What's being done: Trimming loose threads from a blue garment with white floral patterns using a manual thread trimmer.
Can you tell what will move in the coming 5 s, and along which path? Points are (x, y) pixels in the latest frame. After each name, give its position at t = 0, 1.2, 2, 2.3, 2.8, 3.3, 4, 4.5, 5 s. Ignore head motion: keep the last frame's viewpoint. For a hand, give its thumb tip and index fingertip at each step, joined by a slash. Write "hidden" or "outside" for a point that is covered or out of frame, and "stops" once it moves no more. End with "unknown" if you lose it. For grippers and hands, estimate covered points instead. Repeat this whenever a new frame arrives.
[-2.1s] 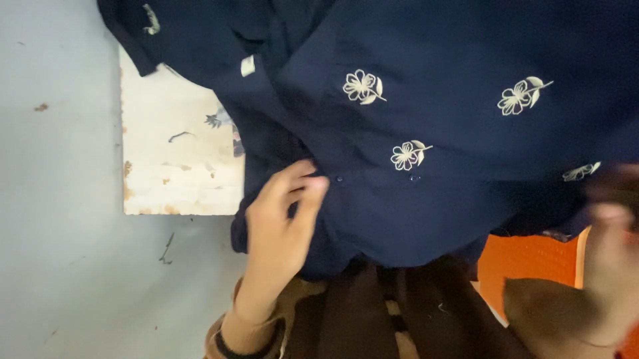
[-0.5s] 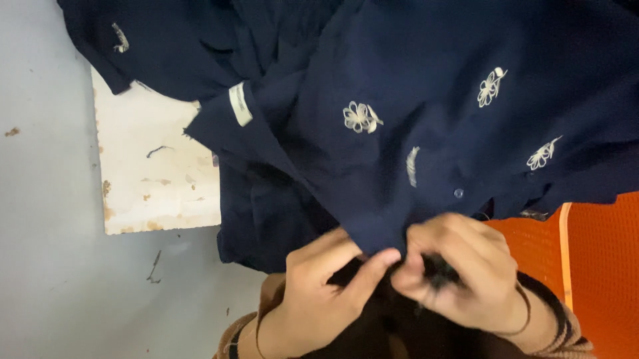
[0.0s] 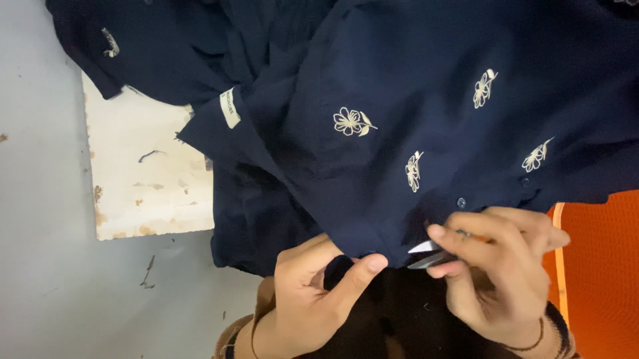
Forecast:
navy shirt with white embroidered flowers: (409, 135) (421, 128) (449, 115) (445, 123) (466, 135) (461, 140) (440, 138) (431, 142) (465, 143)
teal-handled thread snips: (449, 250) (475, 283) (504, 294) (499, 226) (616, 277) (526, 265) (501, 284) (541, 237) (530, 247)
left hand: (379, 255)/(370, 266) (334, 247)/(315, 258) (403, 219)/(404, 232) (329, 222)/(340, 224) (513, 310)/(507, 195) (409, 253)/(411, 266) (407, 257)/(408, 249) (401, 239)/(400, 254) (417, 244)/(428, 261)
right hand: (439, 253)/(432, 231) (417, 271)/(452, 239) (437, 264)/(463, 233) (486, 199)/(476, 192) (558, 265)/(520, 262) (526, 280)/(519, 247) (458, 290)/(457, 250) (560, 259)/(520, 219) (529, 245)/(512, 236)

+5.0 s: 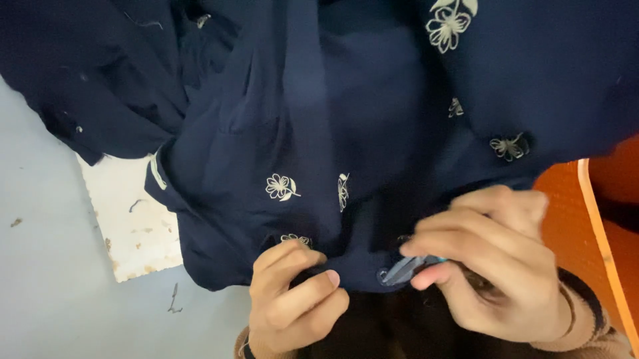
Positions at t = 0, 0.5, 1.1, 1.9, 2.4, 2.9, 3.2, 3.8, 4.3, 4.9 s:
navy shirt with white embroidered flowers: (364, 150) (370, 160) (331, 182) (313, 176) (297, 185) (295, 180) (303, 176) (301, 172) (309, 175) (305, 173)
teal-handled thread snips: (419, 266) (517, 304) (446, 357) (462, 316) (427, 327) (394, 298) (444, 294) (447, 314) (516, 292) (470, 246)
left hand: (330, 268)/(333, 289) (247, 246)/(259, 270) (312, 345)/(312, 354) (229, 337)/(228, 339) (300, 308)/(277, 334) (310, 331)/(308, 303) (320, 331)/(318, 304) (297, 312)/(304, 312) (260, 305)/(276, 293) (276, 286)/(271, 306)
right hand: (410, 267)/(407, 252) (492, 264)/(477, 233) outside/(436, 311) (426, 328)/(426, 247) (384, 335)/(402, 267) (389, 286)/(368, 283) (401, 253)/(414, 255) (408, 328)/(396, 295) (479, 290)/(467, 225) (412, 254)/(434, 196)

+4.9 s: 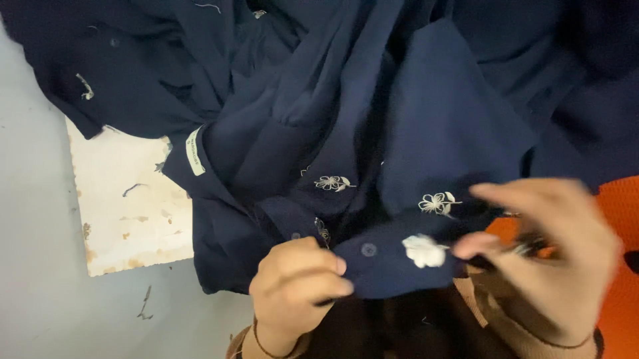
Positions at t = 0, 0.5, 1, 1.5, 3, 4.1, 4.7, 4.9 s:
navy shirt with white embroidered flowers: (374, 165) (364, 162) (357, 166) (367, 160) (373, 172) (375, 155) (365, 158) (367, 162)
teal-handled thread snips: (524, 247) (448, 273) (422, 290) (449, 266) (433, 292) (572, 272) (515, 289) (544, 277)
left hand: (344, 270)/(339, 290) (365, 283)/(349, 304) (357, 286)/(366, 304) (355, 263)/(348, 262) (381, 307)/(387, 313) (413, 261)/(403, 255) (401, 261)/(394, 276) (412, 265)/(422, 256)
right hand: (463, 253)/(488, 201) (436, 280)/(430, 260) (423, 271)/(411, 284) (448, 264)/(429, 243) (439, 307)/(422, 280) (501, 256)/(450, 250) (460, 273)/(446, 275) (485, 259)/(472, 264)

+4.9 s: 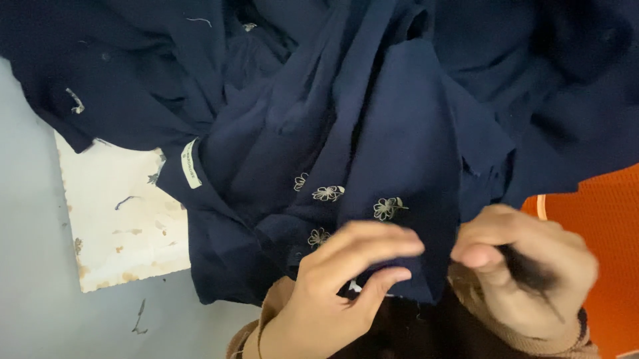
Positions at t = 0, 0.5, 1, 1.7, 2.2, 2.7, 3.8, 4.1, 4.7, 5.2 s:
navy shirt with white embroidered flowers: (359, 170) (361, 172) (364, 173) (365, 175) (372, 180) (365, 178) (361, 178) (361, 182) (349, 180) (346, 179)
teal-handled thread snips: (527, 271) (502, 268) (444, 240) (531, 304) outside (498, 272) (505, 340) (470, 352) (466, 327) (485, 271)
left hand: (405, 266)/(415, 257) (399, 273)/(440, 276) (405, 271)/(421, 252) (400, 299)/(413, 292) (391, 285)/(402, 284) (392, 279)/(409, 279) (314, 278)/(330, 293) (321, 293)/(338, 302) (333, 272)/(308, 299) (352, 279)/(325, 306)
right hand: (472, 257)/(462, 262) (454, 244)/(443, 253) (447, 257)/(427, 199) (468, 291)/(479, 272) (450, 348)/(467, 333) (486, 319)/(528, 283) (430, 307)/(428, 288) (384, 310)/(398, 286) (432, 321)/(430, 291) (423, 279)/(405, 277)

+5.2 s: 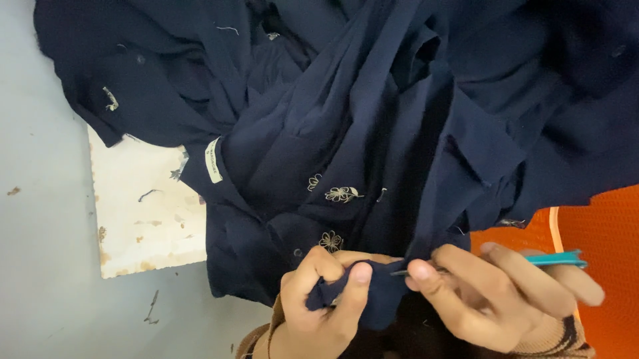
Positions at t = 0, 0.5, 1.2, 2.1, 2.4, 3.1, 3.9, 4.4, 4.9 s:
navy shirt with white embroidered flowers: (364, 175) (383, 170) (362, 181) hidden hidden (446, 205) (463, 175) (484, 184) (487, 184)
teal-handled thread snips: (494, 265) (511, 246) (472, 247) hidden hidden hidden (586, 306) (574, 308) outside
left hand: (367, 266)/(340, 292) (358, 264)/(339, 281) (262, 255)/(239, 252) unknown
right hand: (434, 272)/(416, 270) (434, 271)/(429, 249) (428, 244)/(435, 228) unknown

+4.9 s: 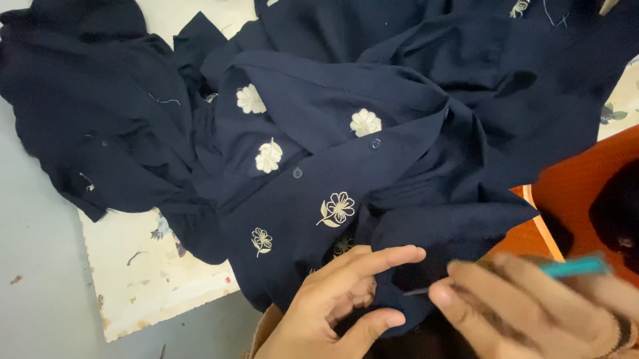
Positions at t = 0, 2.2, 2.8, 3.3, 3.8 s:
navy shirt with white embroidered flowers: (354, 189) (339, 181) (344, 180) (315, 185) (312, 184)
teal-handled thread snips: (514, 277) (485, 263) (403, 334) (446, 213) (465, 289)
left hand: (403, 310)/(417, 250) (389, 308)/(413, 258) (342, 323)/(361, 331) (341, 302)/(362, 294) (342, 317)/(363, 267)
right hand: (457, 290)/(434, 286) (450, 300)/(451, 233) (373, 324)/(383, 327) (393, 264)/(412, 192) (412, 306)/(382, 290)

